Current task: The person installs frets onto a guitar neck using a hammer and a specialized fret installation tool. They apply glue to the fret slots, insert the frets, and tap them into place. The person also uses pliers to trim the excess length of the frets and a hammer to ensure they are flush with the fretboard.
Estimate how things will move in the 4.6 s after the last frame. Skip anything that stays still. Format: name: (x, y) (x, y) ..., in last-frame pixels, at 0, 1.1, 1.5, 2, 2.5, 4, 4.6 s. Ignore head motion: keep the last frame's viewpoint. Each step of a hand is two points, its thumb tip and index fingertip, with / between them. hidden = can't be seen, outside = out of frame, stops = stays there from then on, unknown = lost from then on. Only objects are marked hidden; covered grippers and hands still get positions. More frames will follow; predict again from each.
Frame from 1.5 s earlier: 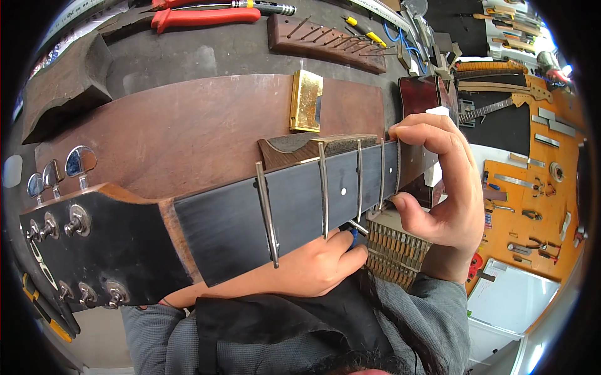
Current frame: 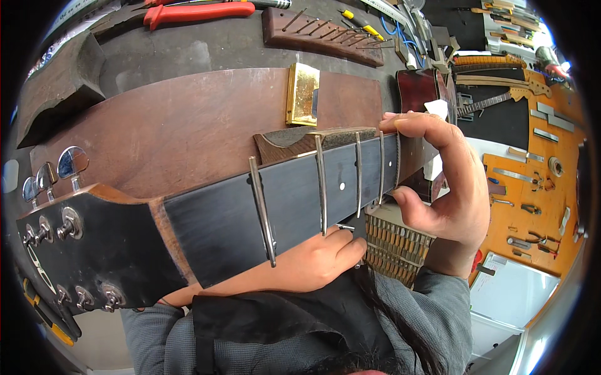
small blue-handled fret hammer: (346, 230) (340, 305) (245, 232) (271, 209) (285, 231) (485, 186) (385, 174)
left hand: (354, 261)/(359, 246) (353, 309)/(345, 294) (260, 212)/(251, 189) (284, 191)/(278, 187) (294, 211)/(285, 188) (521, 278)/(443, 150) (345, 208)/(399, 168)
right hand: (397, 188)/(404, 126) (379, 184)/(390, 121) (370, 179)/(390, 121) (371, 175)/(395, 124) (371, 174)/(396, 122) stops

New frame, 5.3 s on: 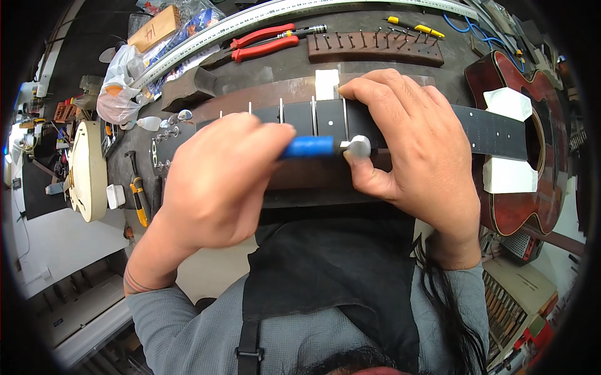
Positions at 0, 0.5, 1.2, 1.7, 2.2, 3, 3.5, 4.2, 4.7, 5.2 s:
small blue-handled fret hammer: (315, 146) (318, 141) (298, 108) (302, 102) (304, 104) (317, 135) (305, 142) (281, 141) (256, 105) (283, 105)
left hand: (266, 173)/(289, 136) (269, 157)/(295, 128) (258, 133)/(270, 100) (264, 127)/(276, 94) (265, 131)/(279, 96) (268, 151)/(296, 123) (266, 168)/(283, 128) (260, 161)/(272, 118) (251, 137)/(258, 99) (262, 132)/(268, 100)
right hand: (364, 153)/(356, 92) (369, 152)/(358, 94) (368, 152)/(360, 86) (367, 152)/(362, 90) (368, 153)/(364, 89) (374, 152)/(360, 92) (384, 153)/(362, 92) (366, 151)/(359, 93) stops

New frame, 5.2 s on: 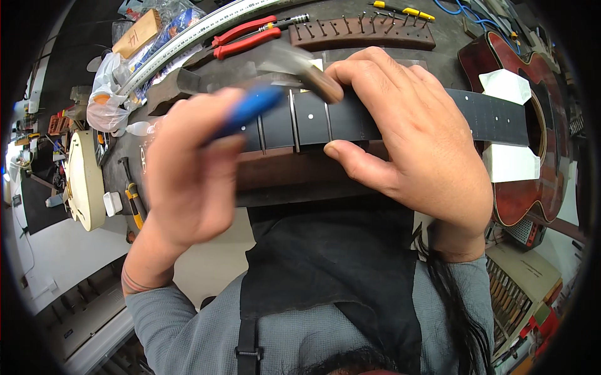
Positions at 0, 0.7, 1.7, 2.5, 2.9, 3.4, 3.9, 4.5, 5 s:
small blue-handled fret hammer: (258, 101) (267, 134) (295, 137) (294, 139) (205, 144) (256, 106) (267, 98) (270, 101) (277, 114)
left hand: (239, 131)/(241, 98) (245, 154)/(254, 124) (248, 154)/(258, 123) (246, 154)/(272, 121) (231, 152)/(229, 115) (231, 137)/(241, 99) (232, 119)/(237, 87) (241, 126)/(238, 99) (252, 142)/(248, 108)
right hand: (353, 146)/(344, 82) (351, 144)/(341, 82) (365, 143)/(341, 85) (365, 144)/(340, 84) (351, 147)/(341, 85) stops

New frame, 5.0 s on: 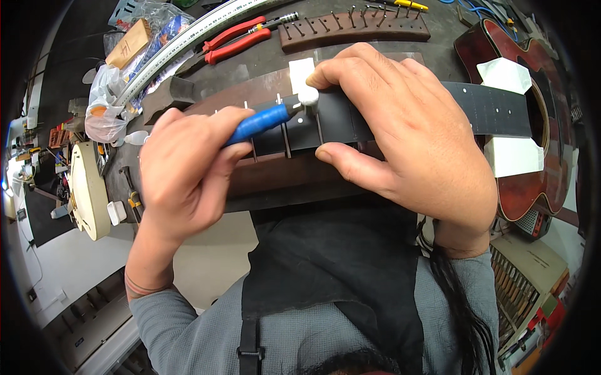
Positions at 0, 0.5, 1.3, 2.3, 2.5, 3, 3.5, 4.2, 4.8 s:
small blue-handled fret hammer: (266, 119) (246, 133) (203, 173) (158, 149) (183, 135) (211, 113) (217, 110) (106, 151) (191, 156)
left hand: (242, 150)/(236, 115) (229, 162)/(223, 127) (220, 185)/(216, 146) (225, 153)/(224, 121) (197, 154)/(204, 116) (220, 142)/(214, 112) (229, 138)/(227, 111) (221, 170)/(144, 146) (314, 179)/(250, 125)
right hand: (344, 149)/(329, 84) (345, 147)/(329, 85) (359, 144)/(332, 86) (341, 147)/(329, 85) (343, 148)/(329, 86) (341, 148)/(330, 86) (341, 149)/(331, 88) (352, 235)/(360, 230) (362, 204)/(357, 204)

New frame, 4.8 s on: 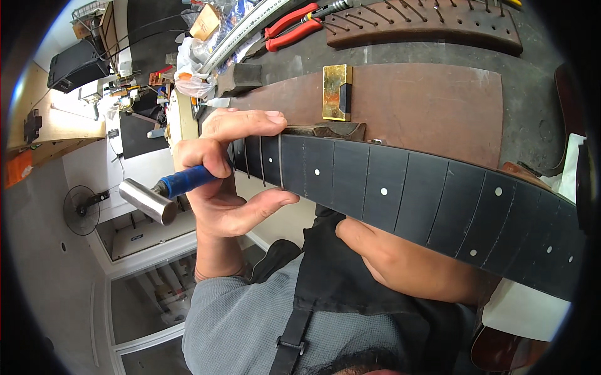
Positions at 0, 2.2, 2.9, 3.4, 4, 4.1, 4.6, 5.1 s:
small blue-handled fret hammer: (180, 183) hidden (199, 145) (287, 183) (289, 145) (290, 145) (289, 148) (295, 143)
right hand: (367, 234)/(355, 233) (358, 195)/(357, 133) (361, 182)/(312, 142) (396, 192)/(322, 146) (383, 195)/(318, 142) (381, 196)/(319, 143) (376, 199)/(309, 148) (391, 193)/(324, 142)

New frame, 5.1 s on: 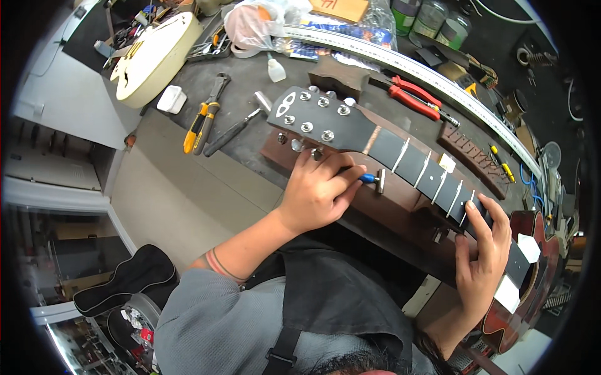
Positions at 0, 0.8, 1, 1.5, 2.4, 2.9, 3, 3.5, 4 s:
small blue-handled fret hammer: (369, 178) (356, 176) (342, 189) (400, 273) (469, 215) (472, 220) (479, 222) (471, 219) hidden
black-handled metal hammer: (235, 130) (235, 130) (235, 130) (235, 130) (235, 130) (235, 130) (235, 130) (220, 99) (495, 199)
left hand: (353, 187)/(361, 171) (332, 184)/(338, 169) (326, 191)/(325, 184) (381, 283)/(395, 286) (214, 111)/(203, 99) (226, 111)/(222, 105) (238, 113)/(234, 107) (220, 86)/(221, 81) (471, 202)/(524, 231)
right hand: (466, 242)/(471, 207) (476, 251)/(490, 216) (475, 266)/(485, 247) (386, 289)/(390, 258) (475, 229)/(480, 218) (476, 230)/(475, 213) (481, 232)/(480, 213) (471, 228)/(476, 216) (470, 232)/(476, 219)

